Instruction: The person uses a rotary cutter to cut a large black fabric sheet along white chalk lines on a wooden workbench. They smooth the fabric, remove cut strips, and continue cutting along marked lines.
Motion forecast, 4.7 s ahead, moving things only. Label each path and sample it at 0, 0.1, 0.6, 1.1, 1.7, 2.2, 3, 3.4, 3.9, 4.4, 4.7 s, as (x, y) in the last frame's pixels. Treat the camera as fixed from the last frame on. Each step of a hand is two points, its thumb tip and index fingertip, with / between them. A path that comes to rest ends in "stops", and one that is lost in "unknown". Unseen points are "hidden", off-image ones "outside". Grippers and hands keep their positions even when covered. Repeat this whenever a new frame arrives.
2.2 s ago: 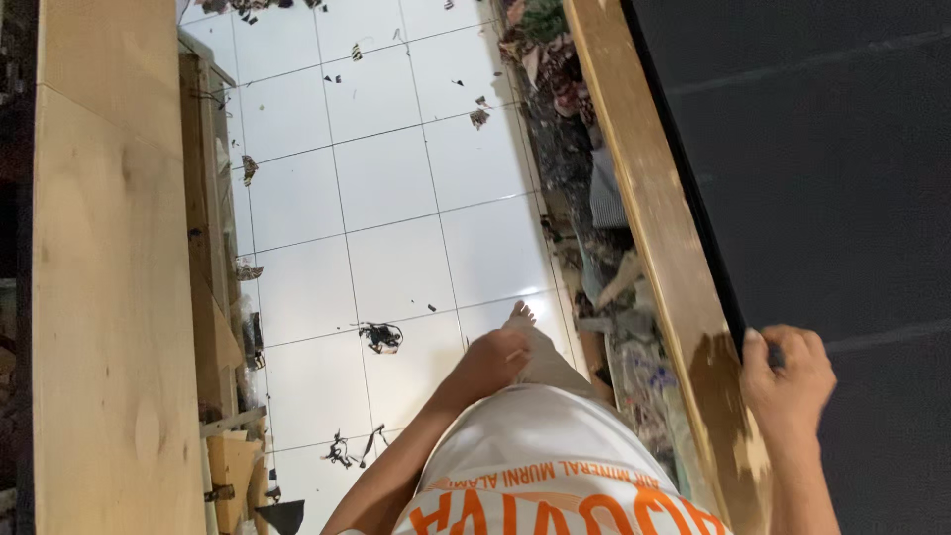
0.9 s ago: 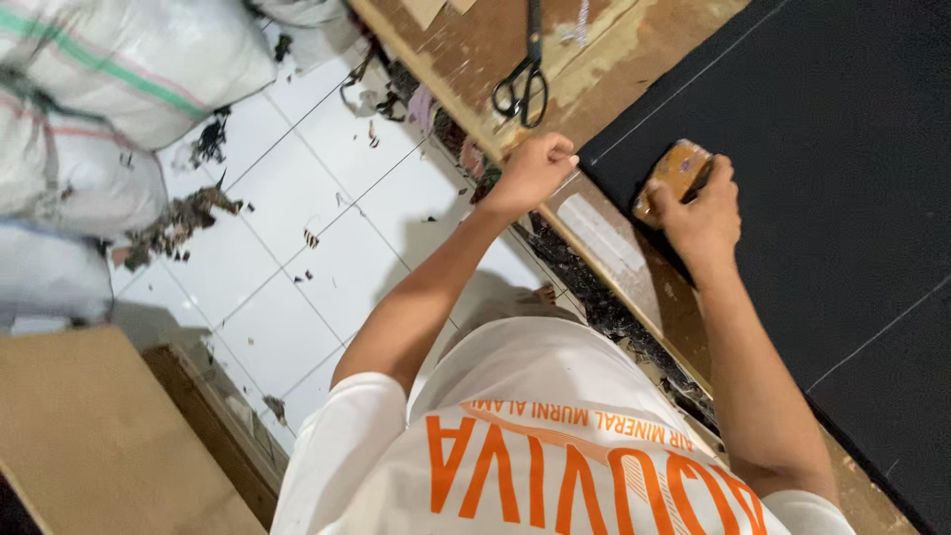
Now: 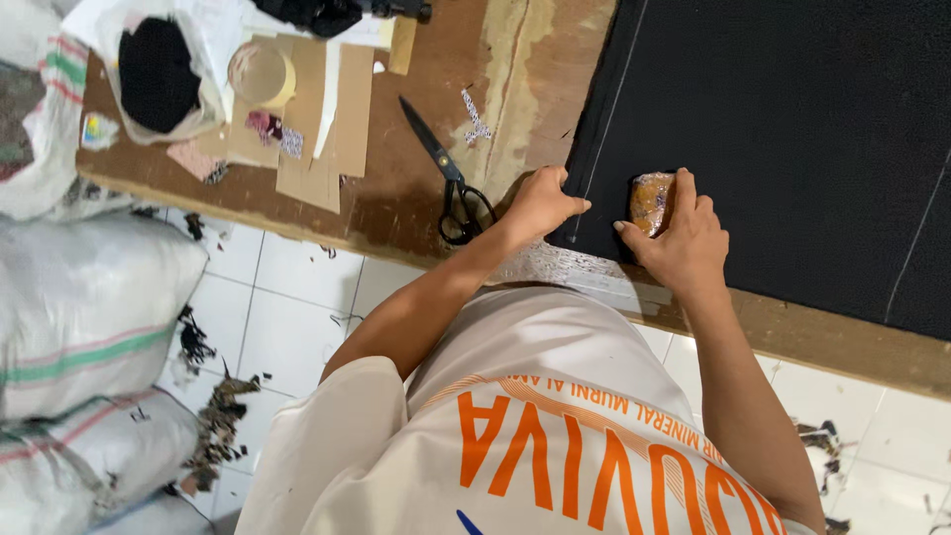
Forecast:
small orange tape-wrapped weight: (651, 204) (647, 208) (632, 214) (509, 131) (487, 122) stops
black fabric with chalk lines: (780, 149) (780, 149) (780, 149) (780, 149) (711, 181) (687, 188) (680, 186) (678, 187) (680, 187) stops
left hand: (587, 204)/(568, 192) (580, 210)/(563, 198) (557, 214)/(528, 206) (545, 204)/(533, 201) (521, 203)/(519, 195) (498, 224)/(503, 161) (489, 229)/(496, 227) (488, 234)/(495, 230) (483, 242)/(491, 239) (489, 242)/(499, 241) (477, 251)/(495, 249)
right hand: (618, 231)/(685, 173) (614, 232)/(679, 176) (593, 202)/(649, 171) (463, 111)/(512, 56) (534, 236)/(539, 218) (527, 251)/(530, 236) (514, 255)/(521, 241) (551, 255)/(553, 248) (534, 273)/(543, 262) (584, 269)/(575, 266) (568, 283)/(559, 268)

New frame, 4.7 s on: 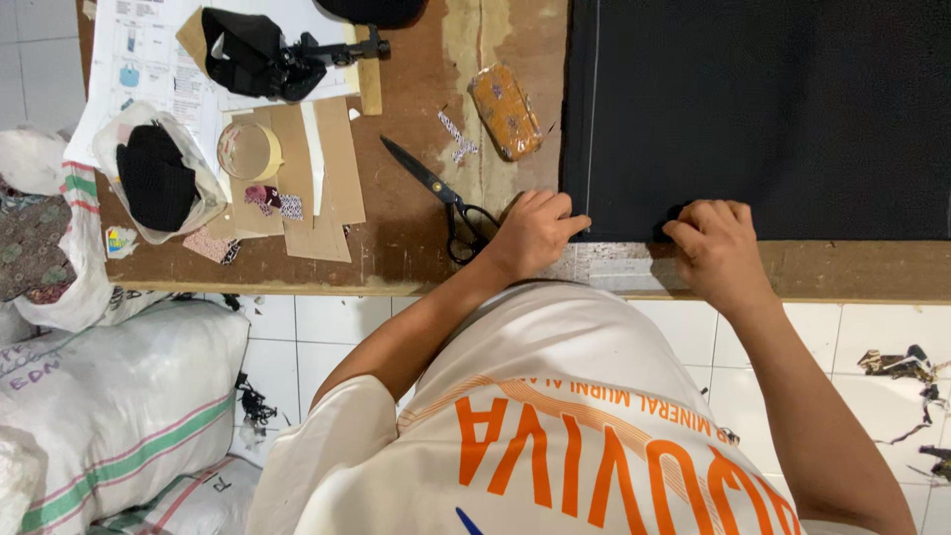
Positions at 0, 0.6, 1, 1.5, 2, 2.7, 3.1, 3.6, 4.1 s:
black fabric with chalk lines: (765, 119) (761, 114) (785, 93) (826, 91) (845, 97) (874, 103) (851, 112) (896, 119) (936, 61)
left hand: (566, 233)/(586, 225) (567, 230)/(591, 223) (580, 223)/(605, 215) (603, 214)/(626, 214) (627, 215)/(649, 213) (682, 218)/(709, 205) (638, 217)/(680, 200) (713, 234)/(720, 224) (715, 224)/(730, 207)
right hand: (680, 245)/(666, 230) (685, 246)/(668, 229) (701, 239)/(687, 225) (728, 243)/(712, 228) (751, 246)/(735, 232) (767, 256)/(746, 238) (774, 256)/(756, 235) (895, 267)/(882, 242) (822, 200)/(821, 155)

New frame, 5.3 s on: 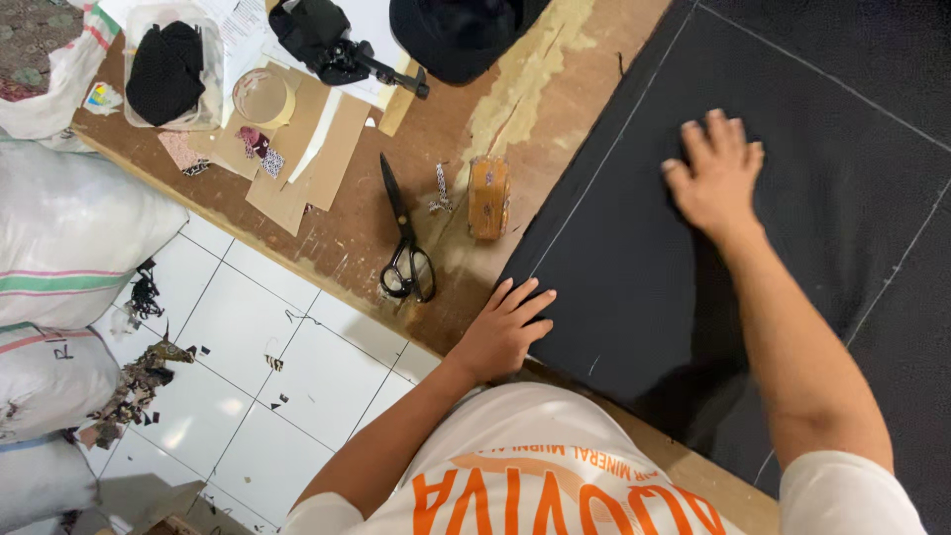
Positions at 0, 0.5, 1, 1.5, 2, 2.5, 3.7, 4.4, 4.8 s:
blue metal weight with handle: hidden outside outside outside outside outside (815, 20) stops
black fabric with chalk lines: (758, 267) (755, 246) (728, 225) (728, 225) (728, 225) (728, 225) (728, 225) (730, 282) (697, 304)
left hand: (529, 336)/(547, 327) (529, 331)/(545, 323) (539, 326)/(547, 315) (545, 329)/(545, 321) (542, 332)/(545, 323) (541, 332)/(546, 322) (536, 338)/(547, 329) (495, 331)/(522, 313) (477, 312)/(492, 296)
right hand: (667, 162)/(690, 117) (858, 126)/(899, 106) outside outside (773, 10)/outside (803, 13)/outside (868, 237)/(912, 214) (611, 407)/(612, 376) (555, 394)/(551, 372)

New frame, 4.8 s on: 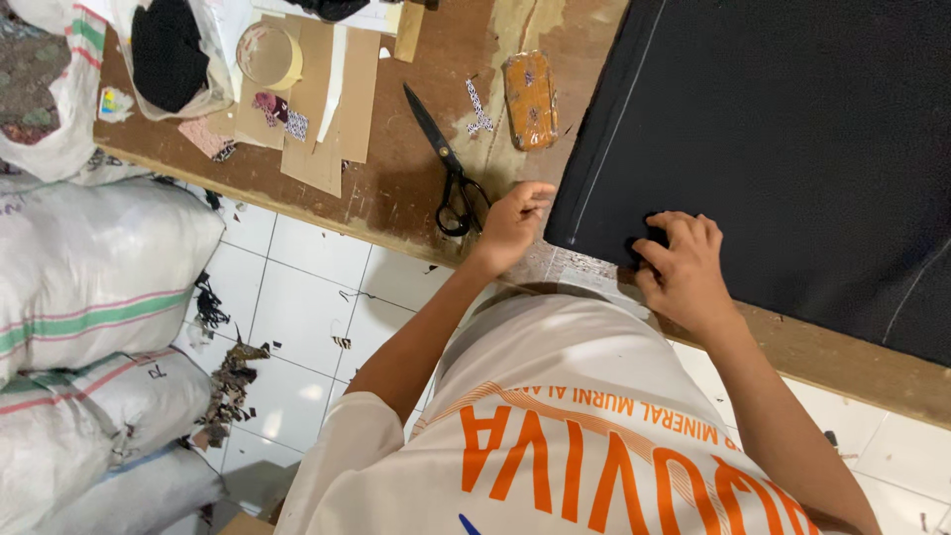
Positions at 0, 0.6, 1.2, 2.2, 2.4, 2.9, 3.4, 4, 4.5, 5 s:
small orange tape-wrapped weight: (530, 101) (530, 101) (590, 139) (591, 215) stops
black fabric with chalk lines: (773, 163) (784, 170) (832, 203) (873, 207) (875, 193) (903, 180) (899, 156) (859, 142) (858, 155) (861, 174)
left hand: (539, 211)/(551, 190) (536, 155)/(528, 121) (604, 178)/(590, 92) (823, 308)/(857, 269) (852, 342)/(879, 297) (857, 333)/(892, 297) (876, 323)/(900, 287) (893, 316)/(904, 282) (880, 318)/(891, 285) (878, 328)/(895, 293)
right hand: (646, 272)/(637, 249) (608, 282)/(601, 262) (593, 306)/(592, 287) (837, 283)/(899, 251) outside (909, 179)/outside outside outside outside outside

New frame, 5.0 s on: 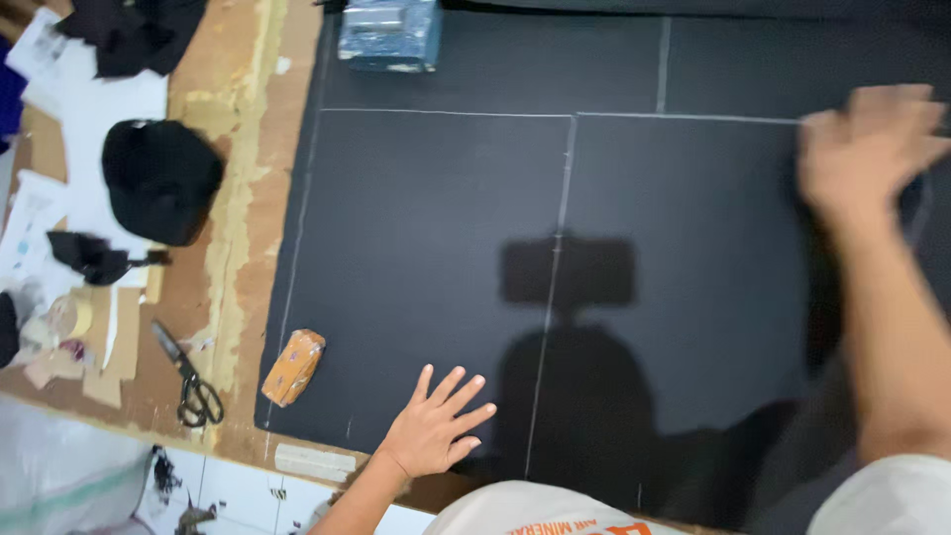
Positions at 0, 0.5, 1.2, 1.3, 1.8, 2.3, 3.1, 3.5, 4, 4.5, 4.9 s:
black fabric with chalk lines: (624, 267) (648, 359) (587, 401) (590, 416) (722, 393) (819, 360) (810, 290) (785, 285) (858, 362) (862, 405) (931, 440)
left hand: (475, 443)/(489, 408) (459, 476)/(475, 441) (450, 488)/(463, 456) (469, 488)/(482, 461) (657, 526)/(668, 483) (830, 496)/(822, 443) (844, 495)/(846, 442) (839, 492)/(842, 441) (833, 524)/(838, 473) outside/(812, 489) (786, 528)/(795, 481)
right hand: (819, 121)/(865, 96) (874, 458)/(944, 469) outside outside (888, 517)/(948, 511) (813, 420)/(858, 377) (846, 283)/(876, 234) outside outside outside outside

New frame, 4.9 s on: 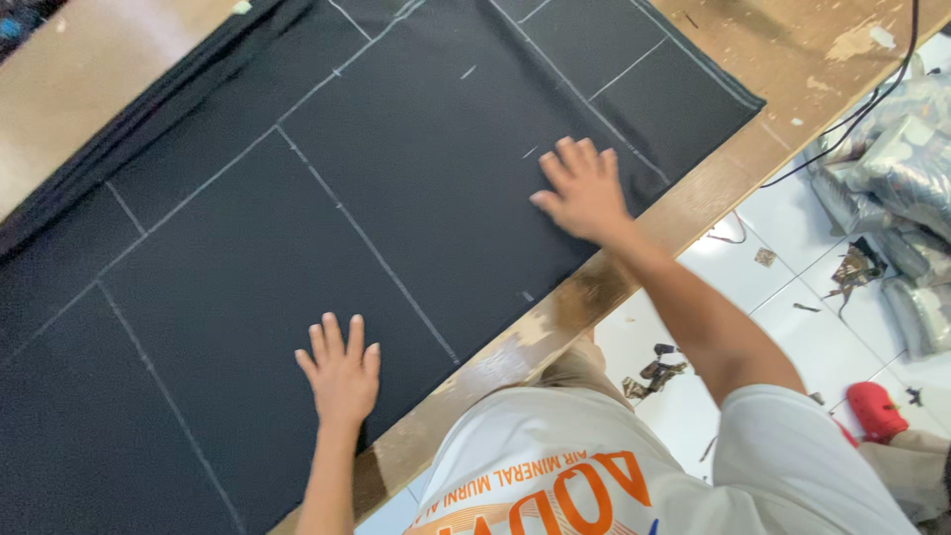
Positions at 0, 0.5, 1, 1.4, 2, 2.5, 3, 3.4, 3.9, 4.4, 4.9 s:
black fabric with chalk lines: (327, 238) (378, 192) (367, 187) (364, 159) (362, 103) (375, 103) (374, 104) (369, 102) (364, 117) (358, 105) (370, 105)
left hand: (373, 346)/(354, 316) (509, 232)/(483, 208) (571, 199)/(543, 172) (572, 182)/(546, 155) (561, 172)/(537, 149) (566, 181)/(542, 162) (562, 179)/(540, 158) (558, 178)/(536, 158) (554, 172)/(535, 153) (556, 188)/(538, 173) (569, 221)/(546, 207)
right hand: (539, 203)/(549, 161) (580, 162)/(575, 115) (620, 52)/(650, 6) (505, 96)/(489, 60) (396, 61)/(368, 19) outside (464, 3)/outside outside outside outside outside

